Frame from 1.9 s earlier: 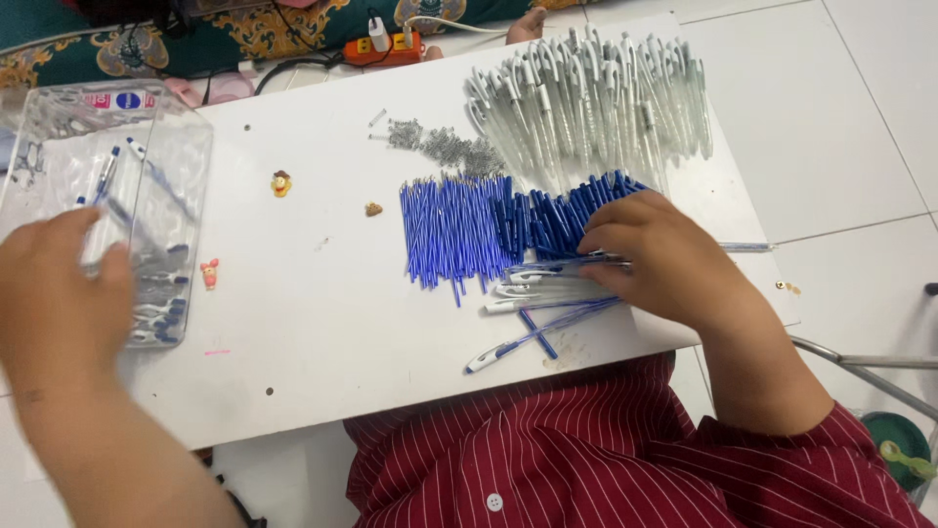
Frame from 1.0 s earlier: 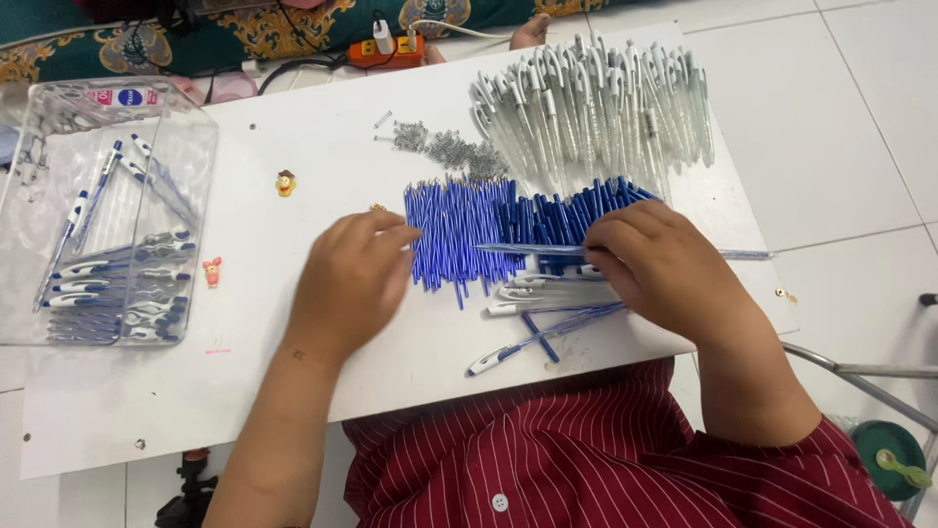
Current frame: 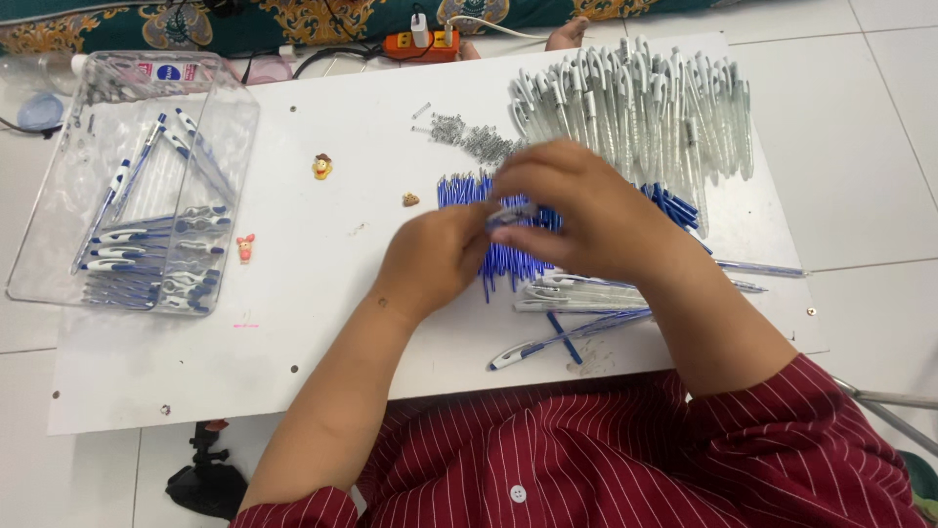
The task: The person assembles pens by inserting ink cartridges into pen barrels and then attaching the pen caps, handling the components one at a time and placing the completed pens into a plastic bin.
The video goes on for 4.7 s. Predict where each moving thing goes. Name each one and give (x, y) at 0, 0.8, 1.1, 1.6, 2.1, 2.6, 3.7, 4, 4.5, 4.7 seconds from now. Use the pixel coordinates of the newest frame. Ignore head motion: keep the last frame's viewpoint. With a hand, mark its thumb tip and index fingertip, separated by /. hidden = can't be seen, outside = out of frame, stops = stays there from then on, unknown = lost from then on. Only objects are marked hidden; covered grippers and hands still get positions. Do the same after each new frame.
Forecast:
clear pen barrel with white clip: (495, 220) (460, 197) (453, 199) (447, 196) (468, 205) stops
dark blue pen cap: hidden (503, 163) (498, 160) (487, 153) (520, 157) (537, 169) (521, 185) (521, 177) (529, 176) (541, 159)
dark blue pen cap: hidden (529, 190) (528, 170) (530, 148) hidden hidden hidden hidden hidden hidden
left hand: (482, 234)/(498, 212) (467, 199)/(464, 197) (461, 200)/(461, 204) (457, 198)/(458, 175) (469, 219)/(477, 210) (473, 226)/(481, 203) (468, 218)/(476, 207) (473, 221)/(477, 209) (472, 223)/(480, 207) (473, 229)/(472, 237)
right hand: (497, 235)/(487, 195) (549, 205)/(549, 201) (552, 189)/(551, 187) (559, 172)/(514, 138) (519, 194)/(523, 161) (535, 165)/(527, 163) (521, 172)/(517, 197) (521, 179)/(520, 186) (543, 174)/(535, 173) (575, 144)/(571, 156)

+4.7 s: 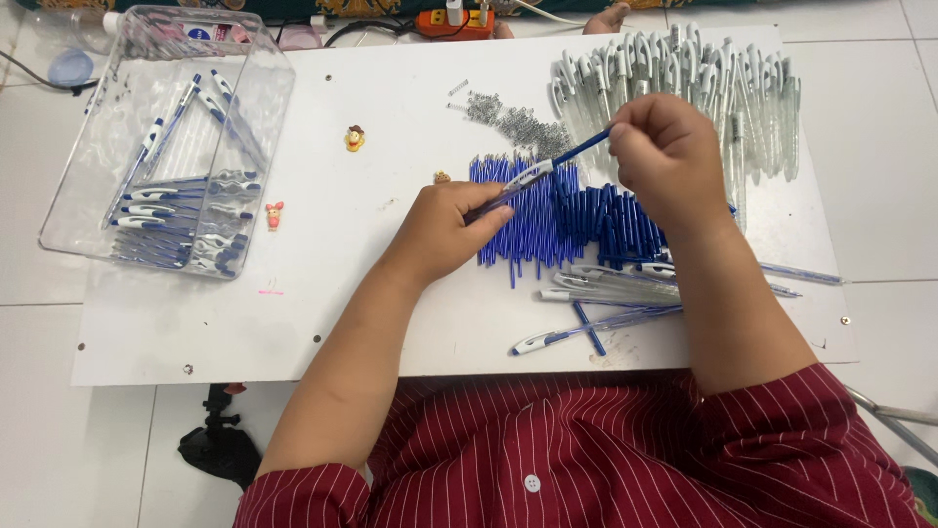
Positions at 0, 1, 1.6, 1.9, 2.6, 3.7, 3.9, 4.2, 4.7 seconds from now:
clear pen barrel with white clip: (504, 194) (464, 199) (412, 173) (373, 196) (435, 225) (499, 195) (504, 200) (488, 184) (491, 183)
dark blue pen cap: (583, 145) (585, 148) (592, 173) (599, 185) hidden hidden hidden hidden hidden
left hand: (508, 211)/(505, 220) (411, 205)/(465, 207) (393, 180)/(417, 177) (356, 209)/(373, 186) (445, 226)/(436, 213) (507, 192)/(511, 183) (510, 197)/(516, 188) (493, 179)/(499, 178) (490, 181)/(493, 186)
right hand: (620, 132)/(616, 143) (618, 140)/(615, 152) (619, 162)/(617, 160) (630, 158)/(632, 149) (580, 160)/(575, 149) (565, 171)/(549, 168) (547, 178)/(529, 173) (540, 198)/(515, 179) (527, 216)/(518, 214)

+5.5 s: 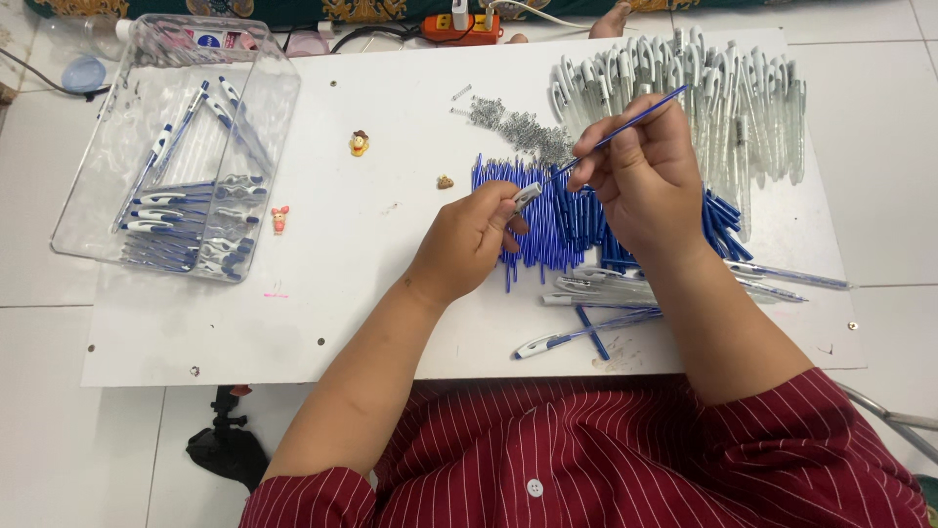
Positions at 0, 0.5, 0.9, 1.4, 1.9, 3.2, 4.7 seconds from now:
blue ink cartridge: (619, 131) (545, 174) hidden hidden hidden hidden hidden
dark blue pen cap: hidden hidden (551, 180) (566, 163) (564, 162) (570, 179) (553, 189)
left hand: (508, 204)/(521, 207) (505, 194)/(517, 203) (504, 193)/(512, 199) (510, 199)/(519, 212) (504, 217)/(521, 202) (512, 224)/(524, 207) (519, 240)/(532, 229)
right hand: (621, 132)/(621, 127) (553, 185)/(549, 163) (561, 191)/(565, 187) (563, 170)/(570, 153) (563, 168)/(560, 155) (579, 176)/(554, 172) (557, 190)/(537, 181)

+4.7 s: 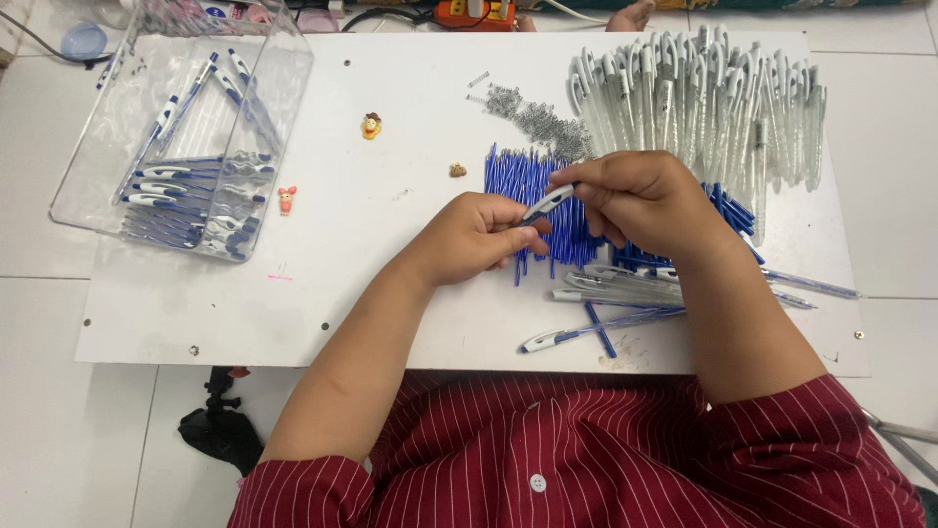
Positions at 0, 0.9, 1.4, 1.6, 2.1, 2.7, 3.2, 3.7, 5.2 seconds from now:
clear pen barrel with white clip: (531, 216) (528, 208) (343, 122) (149, 120) (219, 132) stops
dark blue pen cap: (577, 185) (577, 176) (281, 106) (177, 81) (230, 88) stops
clear pen barrel with white clip: hidden hidden hidden hidden hidden hidden (476, 103) (501, 128) (521, 153)
left hand: (536, 235)/(549, 224) (525, 226)/(539, 217) (328, 144)/(338, 121) (152, 136)/(142, 117) (324, 125)/(321, 104) (475, 142)/(470, 126) (472, 117)/(491, 125) (498, 134)/(503, 147) (537, 168)/(536, 188)
right hand: (579, 185)/(559, 176) (574, 166)/(581, 180) (736, 100)/(728, 100) (752, 143)/(749, 134) (669, 162)/(675, 173) (664, 161)/(675, 163) (599, 147)/(593, 117) (593, 152)/(596, 128) (558, 185)/(552, 176)

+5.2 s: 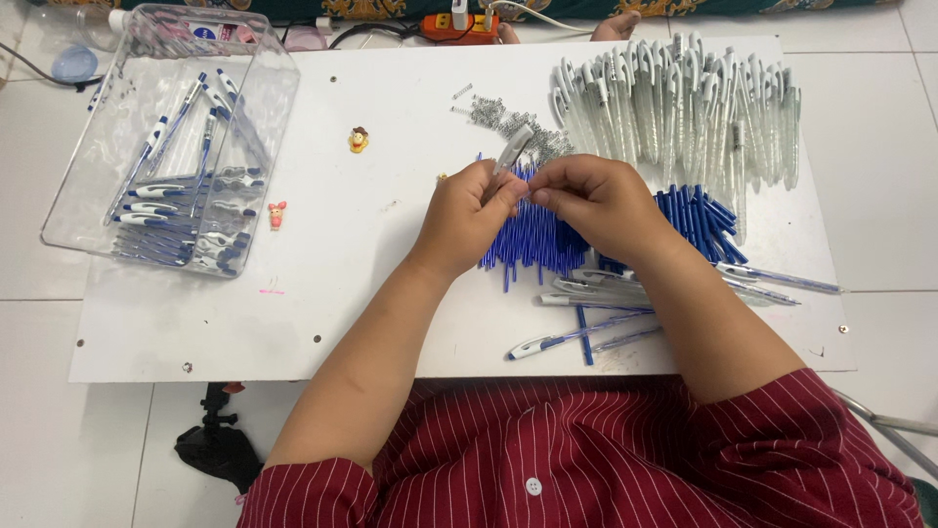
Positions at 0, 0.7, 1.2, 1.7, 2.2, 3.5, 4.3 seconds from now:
small metal spring: (529, 191) (530, 192) (533, 187) (538, 191) (541, 198) (543, 215) (534, 180)
left hand: (518, 179)/(518, 197) (516, 184)/(513, 205) (521, 178)/(512, 219) (524, 179)/(528, 203) (531, 192)/(535, 203) (531, 195)/(533, 213) (525, 176)/(525, 185)
right hand: (539, 194)/(533, 186) (535, 190)/(530, 191) (540, 182)/(545, 193) (546, 179)/(546, 203) (542, 182)/(549, 222) (522, 219)/(520, 221) (549, 182)/(535, 168)

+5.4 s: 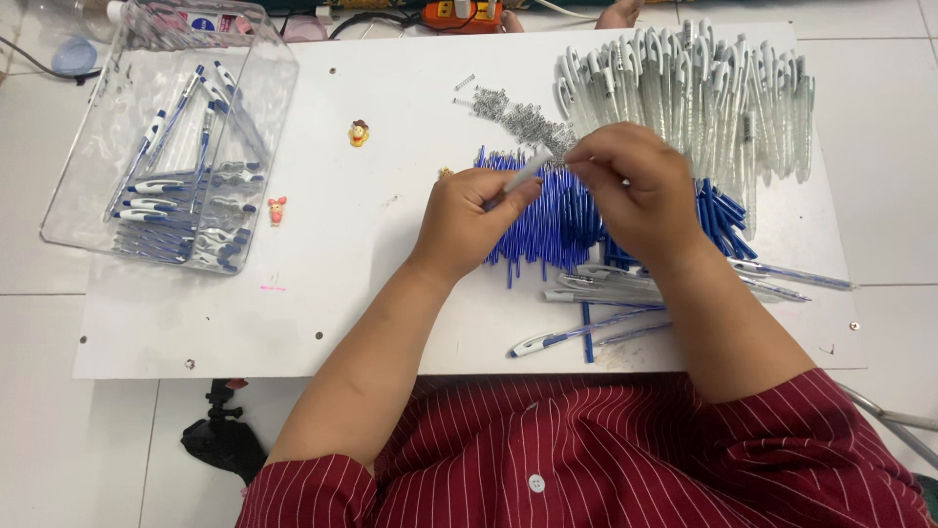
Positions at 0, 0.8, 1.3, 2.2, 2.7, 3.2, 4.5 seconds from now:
clear pen barrel with white clip: (513, 183) (519, 187) (499, 167) (521, 183) (522, 180) (504, 167) (514, 174)
blue ink cartridge: hidden hidden hidden (646, 115) (578, 146) hidden hidden
dark blue pen cap: hidden hidden hidden hidden hidden (601, 183) (575, 166)
left hand: (533, 184)/(533, 187) (540, 196)/(535, 172) (513, 176)/(487, 161) (518, 202)/(529, 194) (516, 196)/(532, 187) (496, 181)/(507, 175) (509, 181)/(517, 171)
right hand: (574, 154)/(565, 156) (570, 159)/(560, 143) (554, 216)/(525, 205) (640, 118)/(653, 113) (573, 161)/(573, 143) (615, 169)/(603, 154) (582, 157)/(576, 158)

